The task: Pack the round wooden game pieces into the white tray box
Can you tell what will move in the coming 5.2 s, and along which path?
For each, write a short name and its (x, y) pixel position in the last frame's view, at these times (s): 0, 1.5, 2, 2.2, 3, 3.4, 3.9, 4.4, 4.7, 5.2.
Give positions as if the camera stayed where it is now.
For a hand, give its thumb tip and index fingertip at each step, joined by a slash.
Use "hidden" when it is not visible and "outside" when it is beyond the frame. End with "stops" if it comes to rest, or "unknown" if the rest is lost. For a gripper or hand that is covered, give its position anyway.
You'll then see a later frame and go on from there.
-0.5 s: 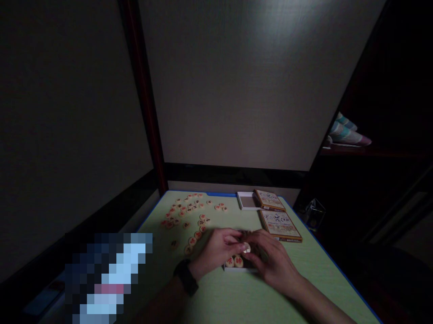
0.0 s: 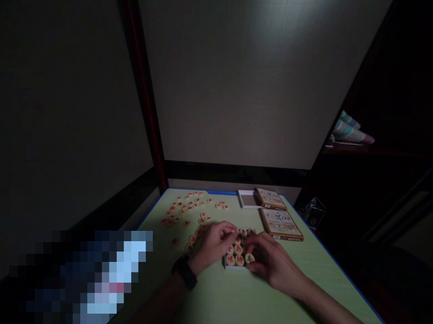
left hand: (237, 234)/(238, 234) (237, 239)/(239, 238) (236, 243)/(234, 250) (237, 250)/(236, 254) (243, 264)/(239, 260) (252, 258)/(249, 261) (240, 258)/(242, 254) (241, 259)/(243, 258) (240, 257)/(243, 257) (222, 242)/(230, 242)
right hand: (249, 265)/(245, 248) (258, 273)/(248, 263) (251, 248)/(251, 245) (240, 211)/(237, 211) (201, 209)/(192, 213) (200, 214)/(186, 217) (202, 220)/(203, 220) (201, 223)/(202, 223) (200, 220)/(199, 224) (237, 222)/(232, 222)

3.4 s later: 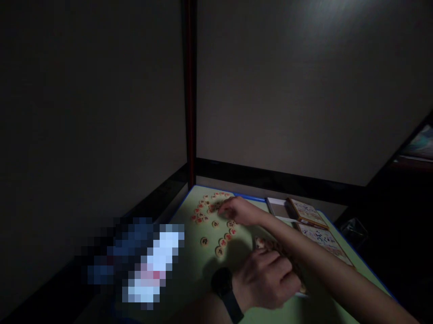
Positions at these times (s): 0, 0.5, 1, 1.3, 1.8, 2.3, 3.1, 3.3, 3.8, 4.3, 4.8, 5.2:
printed cardboard box lid: (321, 245) (321, 245) (321, 245) (321, 245) (321, 245) (321, 245) (321, 245) (320, 244) (318, 243) (316, 239) (288, 248) (278, 249)
left hand: (293, 281)/(289, 282) (275, 276)/(278, 272) (276, 277)/(279, 276) (275, 275)/(279, 275) (256, 254)/(266, 256) (246, 246)/(256, 251) (274, 268)/(273, 247) (282, 286)/(274, 246) (280, 280)/(276, 244) (278, 276)/(277, 246) (270, 240)/(269, 224) (256, 225)/(258, 235)
right hand: (230, 218)/(216, 218) (230, 223)/(230, 223) (229, 226)/(230, 226) (228, 224)/(226, 227) (274, 235)/(267, 233) (288, 286)/(284, 278) (297, 269)/(294, 264) (316, 239)/(317, 234) (302, 245)/(311, 238) (306, 243)/(307, 235) (279, 250)/(279, 244) (262, 229)/(274, 240)

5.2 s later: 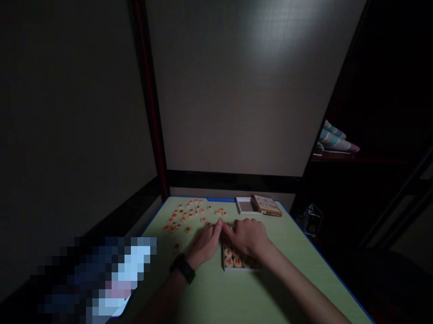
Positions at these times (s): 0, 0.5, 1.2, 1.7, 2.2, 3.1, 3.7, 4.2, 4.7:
printed cardboard box lid: (240, 238) (239, 239) (240, 243) (241, 251) (240, 251) (248, 230) (250, 229) stops
left hand: (221, 221)/(226, 230) (223, 221)/(228, 236) (225, 236)/(229, 233) (227, 247)/(228, 236) (225, 247)/(227, 238) (243, 232)/(242, 222) (246, 235)/(242, 223) (251, 246)/(250, 229) (238, 218)/(243, 216)
right hand: (224, 223)/(237, 231) (226, 222)/(234, 233) (251, 234)/(248, 238) (253, 245)/(247, 238) (253, 247)/(249, 236) (248, 241)/(244, 225) (265, 214)/(256, 207) (257, 211)/(255, 210) (261, 231)/(255, 227)

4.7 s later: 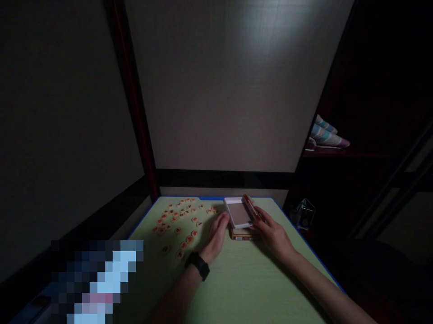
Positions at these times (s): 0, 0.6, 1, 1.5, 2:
printed cardboard box lid: (245, 229) (243, 227) (243, 209) stops
empty white tray box: (239, 212) (219, 227) (231, 266) (238, 268) (234, 261)
printed cardboard box lid: (255, 211) (259, 222) (258, 209) (272, 221) (272, 221)
left hand: (229, 217)/(235, 214) (207, 221)/(210, 213) (215, 254)/(221, 236) (220, 267)/(227, 257) (212, 253)/(219, 240)
right hand: (253, 230)/(247, 226) (248, 238)/(243, 228) (248, 219)/(244, 212) (262, 233)/(256, 224) (259, 236)/(256, 225)

